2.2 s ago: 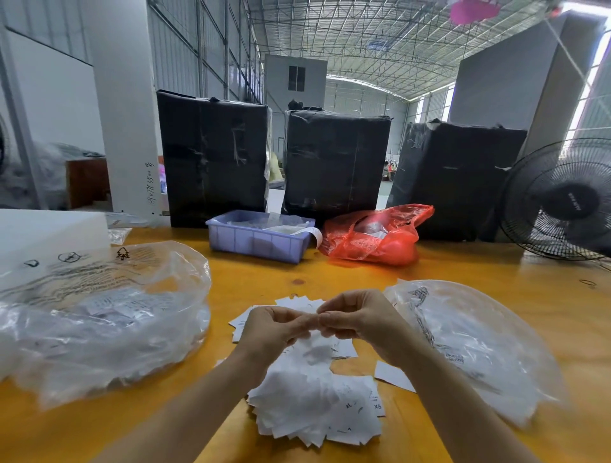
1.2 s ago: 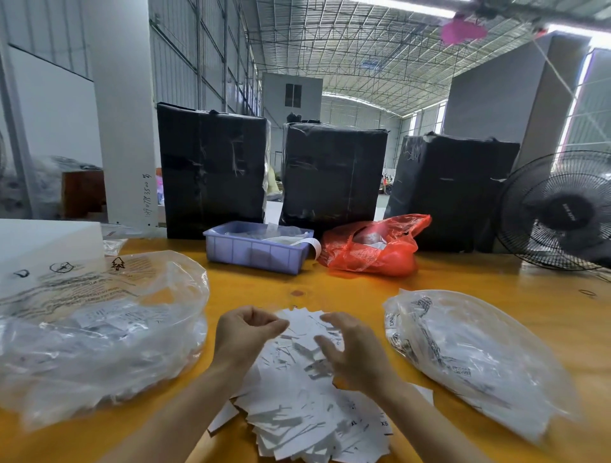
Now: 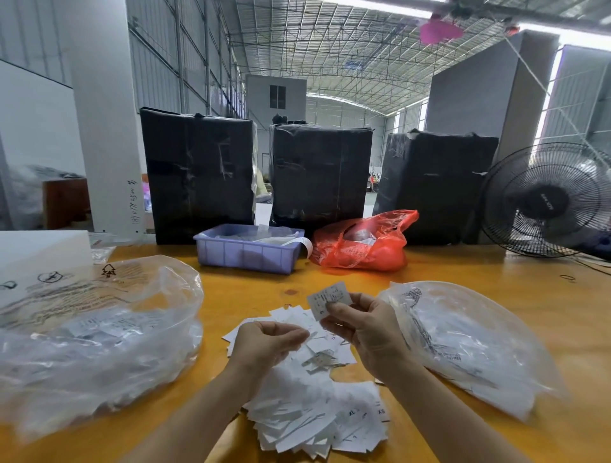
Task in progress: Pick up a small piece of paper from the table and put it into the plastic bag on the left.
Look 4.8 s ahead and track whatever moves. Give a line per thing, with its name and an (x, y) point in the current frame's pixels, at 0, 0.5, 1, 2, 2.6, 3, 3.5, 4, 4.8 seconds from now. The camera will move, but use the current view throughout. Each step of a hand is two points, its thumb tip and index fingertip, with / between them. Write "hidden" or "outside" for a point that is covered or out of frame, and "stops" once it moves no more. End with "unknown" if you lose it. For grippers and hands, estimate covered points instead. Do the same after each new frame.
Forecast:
small white printed paper label: (329, 301) (319, 313) (316, 313) (305, 321) (311, 327) (317, 318) (319, 314) (317, 318) (309, 338)
left hand: (312, 334)/(306, 335) (315, 339)/(312, 336) (315, 335)/(310, 334) (317, 327)/(301, 343) (301, 320)/(303, 330) (300, 332)/(301, 335) (304, 333)/(296, 329) (308, 335)/(298, 325) (308, 331)/(309, 331)
right hand: (326, 306)/(329, 299) (317, 316)/(320, 313) (315, 316)/(318, 315) (318, 319)/(314, 314) (326, 318)/(311, 317) (335, 313)/(326, 323) (330, 314)/(330, 321) (329, 318)/(328, 324) (316, 327)/(310, 332)

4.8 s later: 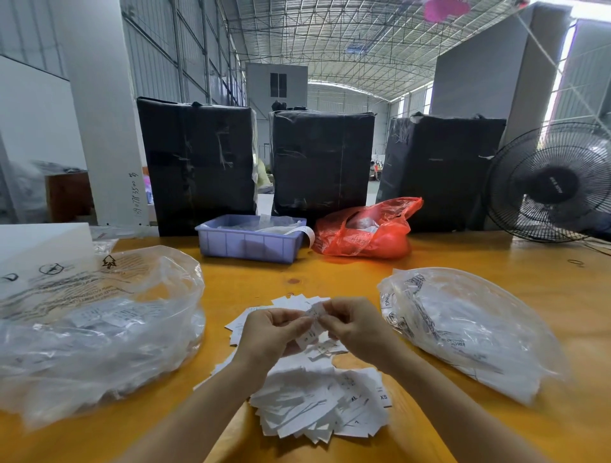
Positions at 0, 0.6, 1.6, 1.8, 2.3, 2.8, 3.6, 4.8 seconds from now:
small white printed paper label: (310, 326) (290, 326) hidden hidden hidden hidden hidden hidden
small clear plastic sleeve: (308, 328) (290, 326) hidden hidden hidden hidden hidden hidden
left hand: (309, 319)/(311, 318) (292, 296)/(295, 302) (124, 277)/(121, 279) (103, 299)/(98, 293) (251, 285)/(239, 264) (295, 362)/(307, 341) (304, 335)/(316, 323) (314, 311)/(308, 307)
right hand: (318, 315)/(311, 319) (298, 322)/(293, 300) (334, 291)/(328, 284) (383, 255)/(375, 251) (438, 328)/(453, 308) (454, 323)/(461, 329) (454, 269)/(449, 280) (317, 313)/(314, 319)

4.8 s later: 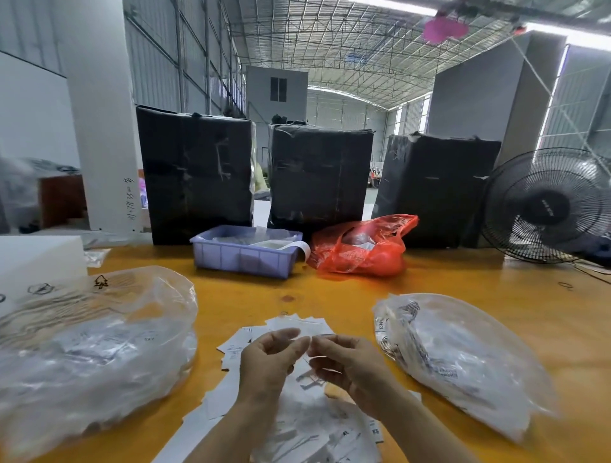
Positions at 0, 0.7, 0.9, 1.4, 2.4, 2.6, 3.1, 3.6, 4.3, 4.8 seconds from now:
small white printed paper label: hidden hidden hidden (323, 328) (318, 320) (317, 322) (316, 342) (303, 355) (306, 350) (255, 310)
small clear plastic sleeve: (307, 342) (287, 337) (280, 339) (295, 339) (306, 345) (306, 345) (309, 346) (303, 355) (306, 348) (255, 304)
left hand: (308, 339)/(302, 334) (284, 333)/(274, 337) (281, 336)/(271, 332) (292, 334)/(295, 337) (310, 347)/(311, 347) (309, 347)/(310, 345) (302, 342)/(302, 343) (299, 328)/(307, 345) (301, 329)/(307, 347) (245, 309)/(241, 316)
right hand: (311, 343)/(307, 348) (341, 338)/(328, 332) (319, 362)/(303, 342) (328, 333)/(322, 329) (323, 320)/(319, 315) (323, 323)/(318, 317) (323, 344)/(321, 345) (309, 339)/(313, 325) (318, 339)/(322, 329) (349, 309)/(350, 305)

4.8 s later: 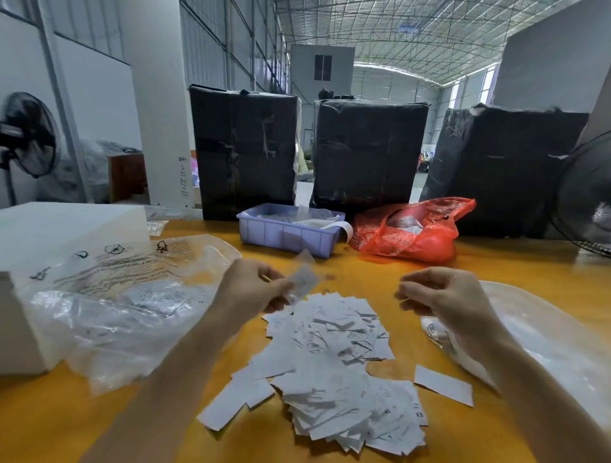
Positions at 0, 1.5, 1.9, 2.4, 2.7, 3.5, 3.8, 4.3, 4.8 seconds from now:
small white printed paper label: hidden hidden hidden hidden hidden (354, 331) (360, 309) (364, 298) (362, 304)
small clear plastic sleeve: hidden hidden (426, 258) (359, 326) (334, 307) (303, 294) (320, 297) (316, 298) (321, 300)
left hand: (292, 282)/(288, 288) (311, 296)/(310, 278) (383, 297)/(373, 304) (359, 336)/(346, 328) (327, 303)/(323, 308) (318, 295)/(315, 297) (332, 304)/(323, 297) (325, 301)/(325, 296) (333, 302)/(329, 295)
right hand: (398, 289)/(399, 285) (549, 321)/(536, 324) (436, 280)/(432, 258) (368, 314)/(363, 322) (366, 315)/(369, 329) (368, 326)/(364, 335) (371, 314)/(373, 309) (373, 305)/(373, 299) (373, 311)/(372, 306)

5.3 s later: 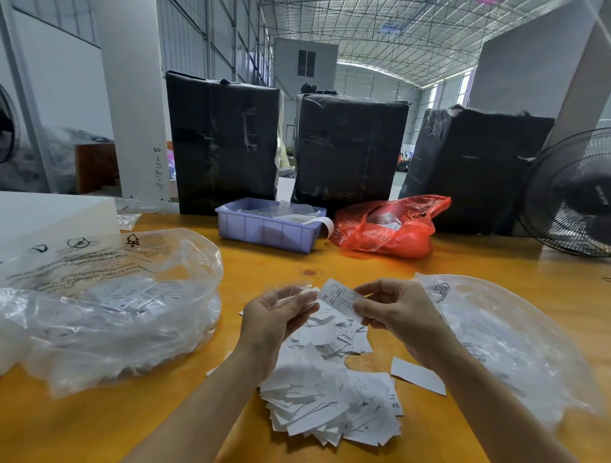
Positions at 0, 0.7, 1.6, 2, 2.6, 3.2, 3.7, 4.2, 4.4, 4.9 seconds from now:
small white printed paper label: (342, 300) (337, 305) (335, 309) (339, 315) (343, 283) (365, 281) (365, 282) (361, 291) (363, 293) (356, 308)
small clear plastic sleeve: (304, 294) (305, 296) (304, 298) (308, 301) (330, 312) (339, 316) (342, 315) (342, 318) (339, 317) (326, 317)
left hand: (312, 296)/(305, 288) (312, 296)/(306, 293) (311, 300)/(310, 293) (326, 311)/(321, 299) (336, 298)/(341, 301) (347, 320)/(343, 325) (353, 329)/(349, 328) (352, 327)/(348, 328) (347, 322)/(347, 322) (328, 295)/(341, 316)
right hand: (351, 305)/(351, 296) (348, 310)/(342, 296) (347, 312)/(340, 300) (349, 309)/(340, 301) (347, 308)/(349, 308) (361, 284)/(361, 286) (348, 290)/(352, 279) (346, 300)/(349, 292) (349, 306)/(350, 298) (347, 318)/(346, 314)

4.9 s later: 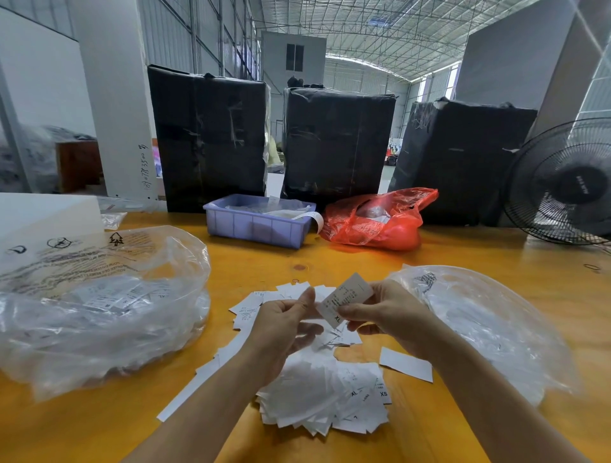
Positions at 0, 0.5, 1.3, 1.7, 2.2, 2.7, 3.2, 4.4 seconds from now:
small white printed paper label: (344, 300) (352, 280) (348, 288) (348, 302) (349, 319) (327, 310) (317, 322) (320, 318)
small clear plastic sleeve: (314, 310) (329, 309) (324, 310) (322, 313) (332, 327) (324, 316) (317, 322) (320, 318)
left hand: (315, 288)/(329, 308) (332, 304)/(337, 311) (328, 298)/(334, 304) (322, 300)/(328, 306) (331, 321)/(332, 315) (316, 300)/(322, 311) stops
right hand: (335, 310)/(334, 306) (342, 286)/(342, 282) (337, 298)/(338, 291) (336, 317)/(341, 312) (338, 333)/(341, 324) (343, 291)/(336, 299) (326, 299)/(319, 295) (322, 307)/(319, 293)

